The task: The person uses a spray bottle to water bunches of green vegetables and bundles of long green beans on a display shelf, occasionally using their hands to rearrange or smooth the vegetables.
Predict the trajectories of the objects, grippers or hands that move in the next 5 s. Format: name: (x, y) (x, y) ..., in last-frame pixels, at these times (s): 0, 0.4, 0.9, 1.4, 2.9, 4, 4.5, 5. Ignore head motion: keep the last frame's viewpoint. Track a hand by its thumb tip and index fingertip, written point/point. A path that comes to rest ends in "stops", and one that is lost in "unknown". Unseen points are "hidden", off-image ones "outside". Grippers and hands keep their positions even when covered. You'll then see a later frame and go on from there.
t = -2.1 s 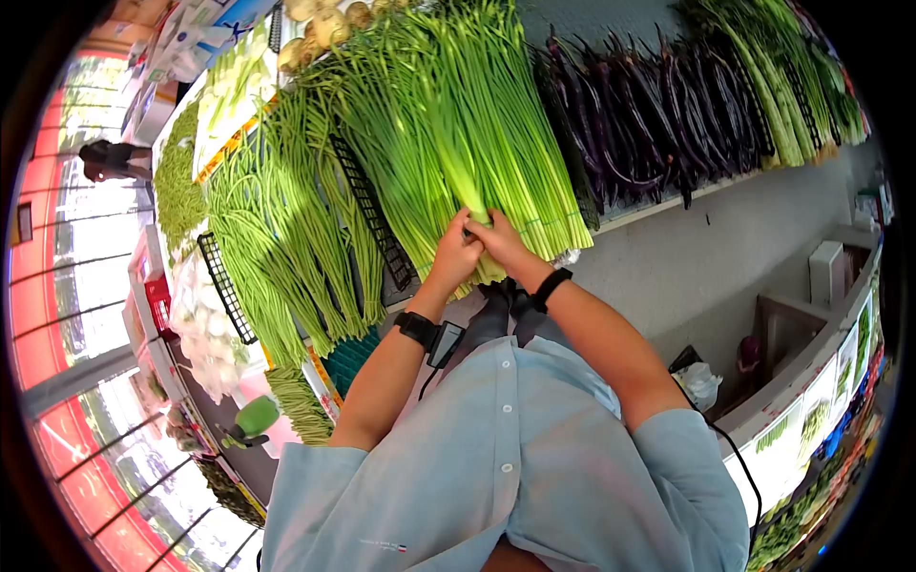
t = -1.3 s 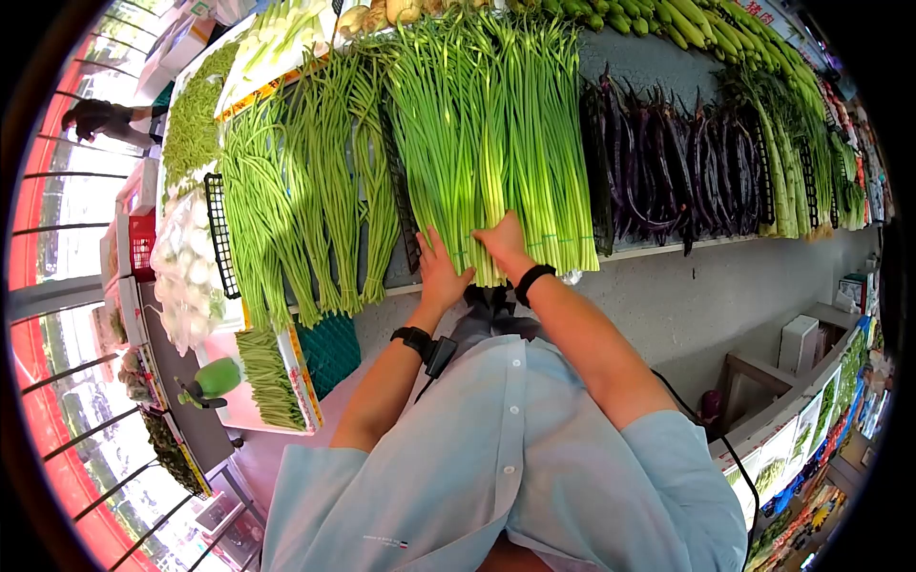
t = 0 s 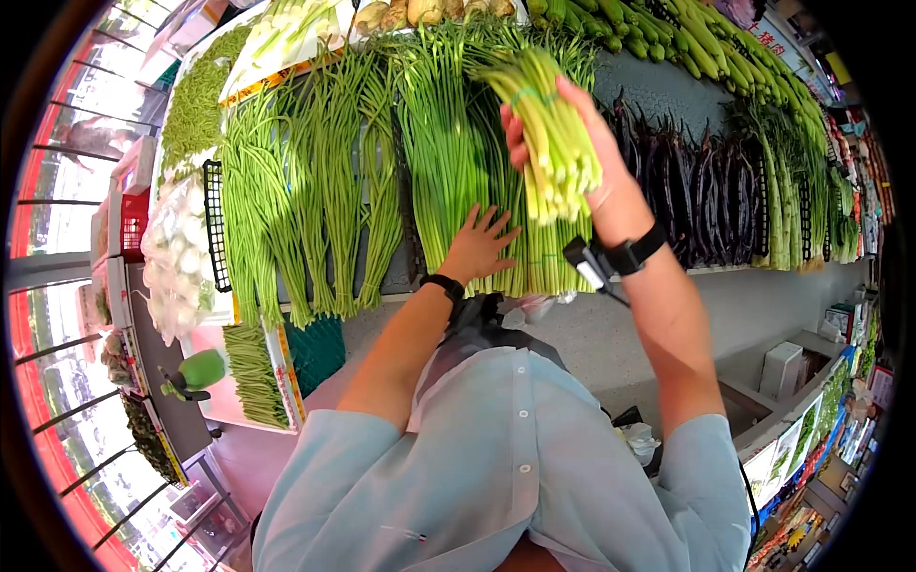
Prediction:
banded bunch of garlic scapes: (544, 122) outside hidden (659, 244) (581, 210) (583, 185) stops
left hand: (512, 261)/(516, 225) (510, 266)/(518, 224) (562, 198)/(557, 169) (562, 110)/(638, 130) (555, 257)/(575, 257) (479, 232)/(480, 211) (465, 300)/(474, 272) (486, 296)/(491, 266)

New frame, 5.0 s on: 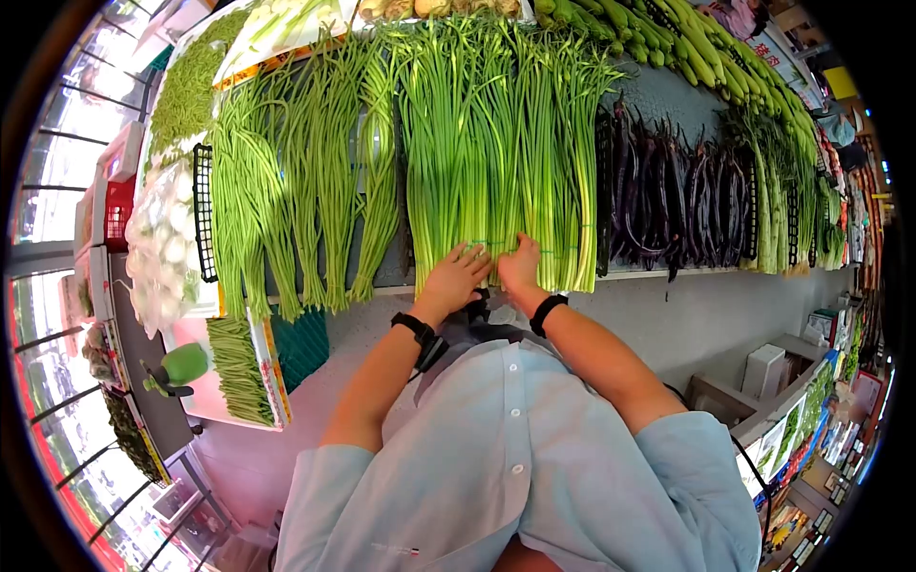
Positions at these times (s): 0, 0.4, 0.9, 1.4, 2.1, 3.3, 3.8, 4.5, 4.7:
slim bundle of garlic scapes: (504, 172) (506, 176) (508, 182) (511, 184) (544, 177) (492, 164) (491, 183) (503, 168) (503, 175)
left hand: (483, 290)/(489, 261) (471, 272)/(468, 247) (524, 267)/(494, 243) (531, 252)/(527, 248) (542, 239)/(556, 232) (505, 277)/(510, 261) (480, 284)/(486, 285) (430, 262)/(407, 227) (425, 267)/(395, 224)
right hand: (502, 249)/(519, 230) (500, 254)/(514, 236) (533, 245)/(526, 243) (542, 241)/(532, 243) (561, 180)/(503, 191) (474, 41)/(526, 28) (504, 186)/(511, 180) (489, 245)/(495, 212) (436, 256)/(451, 237)

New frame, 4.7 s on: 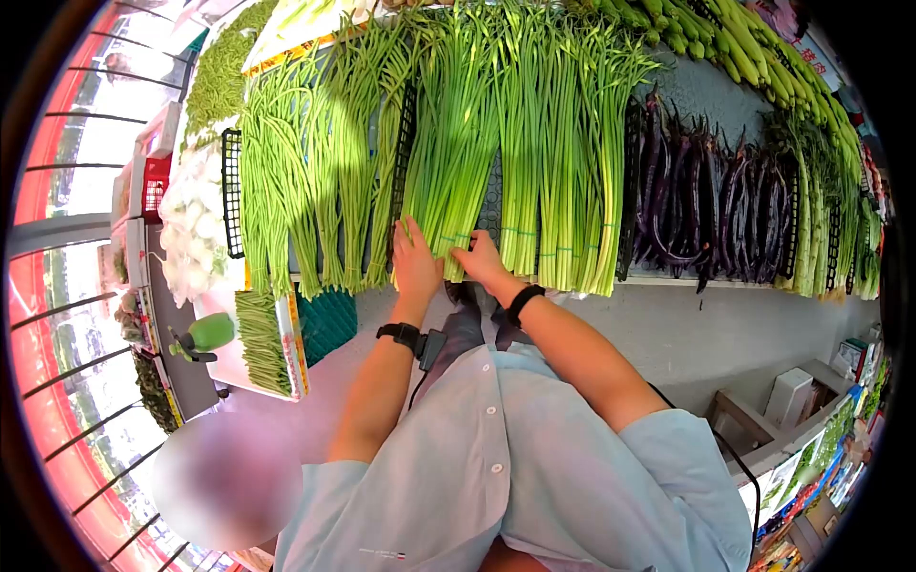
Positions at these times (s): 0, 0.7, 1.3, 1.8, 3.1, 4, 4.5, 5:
thick bunch of garlic scapes: (449, 160) (451, 150) (454, 156) (453, 165) (478, 174) (498, 210) (452, 183) (460, 155)
left hand: (438, 257)/(407, 212) (427, 257)/(433, 208) (416, 239)/(419, 203) (452, 252)/(433, 231) (454, 239)/(445, 228) (419, 92)/(501, 68) (417, 23)/(469, 22) (521, 53)/(514, 27)
right hand: (452, 245)/(470, 227) (459, 240)/(464, 236) (448, 238)/(464, 237) (451, 242)/(451, 235) (484, 244)/(475, 238) (520, 344)/(512, 303) (522, 361)/(511, 326) (506, 292)/(473, 282)

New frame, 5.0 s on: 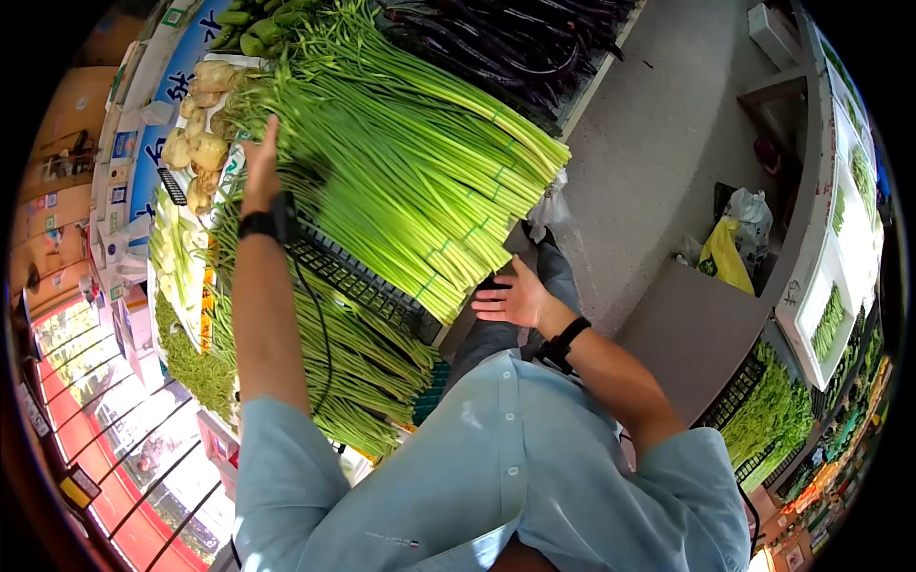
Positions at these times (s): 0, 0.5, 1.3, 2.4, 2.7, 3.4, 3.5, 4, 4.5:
thick bunch of garlic scapes: (372, 214) (385, 213) (385, 213) (385, 213) (372, 216) (286, 272) (227, 300) (355, 287) (285, 238)
left hand: (282, 127)/(261, 120) (466, 242)/(421, 230) (470, 234)/(425, 192) (479, 269)/(430, 250) (454, 281)/(406, 278) (254, 355)/(267, 301) (194, 408)/(206, 333) (369, 448)/(365, 359) (359, 415)/(355, 338)
right hand: (509, 254)/(484, 277) (511, 208)/(494, 227) (504, 246)/(492, 205) (450, 245)/(431, 211) (460, 274)/(443, 245) (373, 234)/(383, 229) (346, 226)/(359, 244) (255, 217)/(246, 264) (138, 157)/(139, 190)

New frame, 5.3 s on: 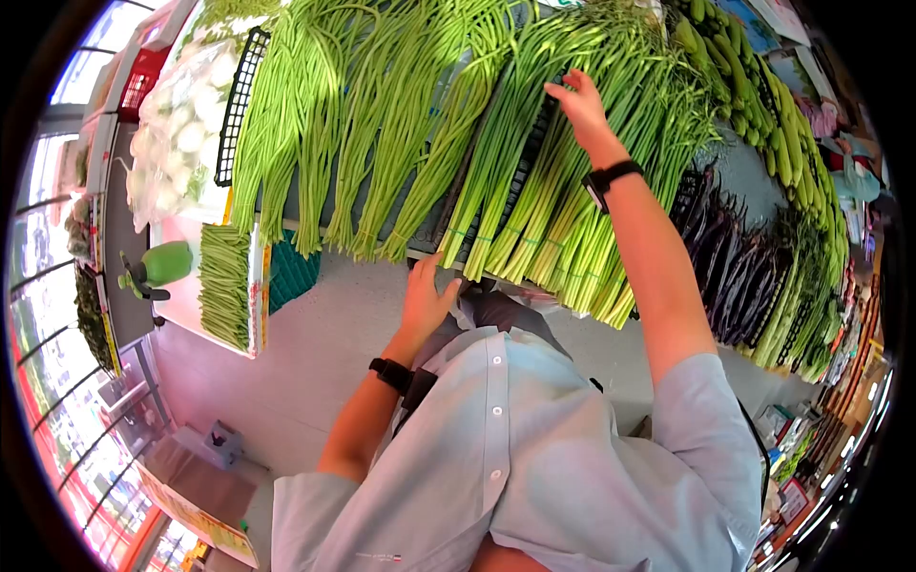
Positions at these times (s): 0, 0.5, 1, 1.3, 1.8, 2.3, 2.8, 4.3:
banded bunch of garlic scapes: (627, 279) (627, 279) (627, 279) (627, 279) (627, 279) (675, 232) (732, 258) (550, 142)
left hand: (460, 279)/(438, 249) (478, 276)/(496, 239) (474, 278)/(499, 240) (485, 271)/(496, 237) (498, 246)/(509, 216) (553, 279)/(565, 240) (432, 283)/(432, 250) (570, 165)/(555, 163)
right hand: (550, 82)/(573, 73) (614, 301)/(616, 293) (628, 331)/(627, 325) (622, 337)/(619, 331) (636, 334)/(633, 328) (624, 286)/(653, 272) (731, 262)/(718, 236) (508, 247)/(547, 220)

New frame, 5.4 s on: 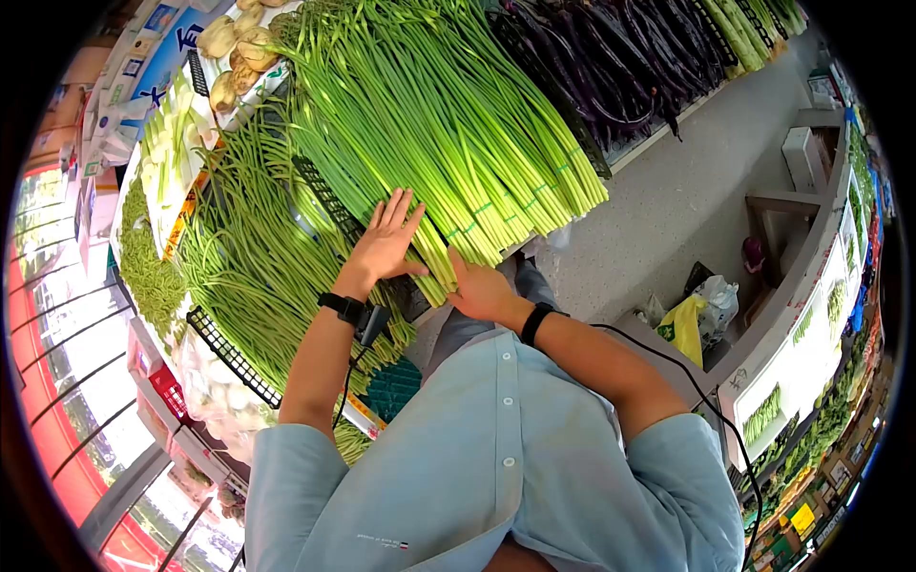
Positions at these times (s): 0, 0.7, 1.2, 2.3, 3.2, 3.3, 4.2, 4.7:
small bundle of garlic scapes: hidden hidden (402, 176) (437, 159) (370, 194) (371, 180) (429, 165) (429, 165)
left hand: (426, 250)/(422, 200) (446, 259)/(424, 212) (473, 275)/(431, 240) (469, 192)/(451, 167) (468, 326)/(442, 311) (460, 308)/(433, 298) (504, 282)/(474, 254) (512, 257)/(488, 207)
right hand: (454, 293)/(456, 244) (481, 277)/(462, 245) (552, 219)/(547, 196) (615, 200)/(591, 199) (236, 75)/(246, 67) (227, 72)/(237, 60) (605, 150)/(602, 141) (604, 199)/(604, 174)

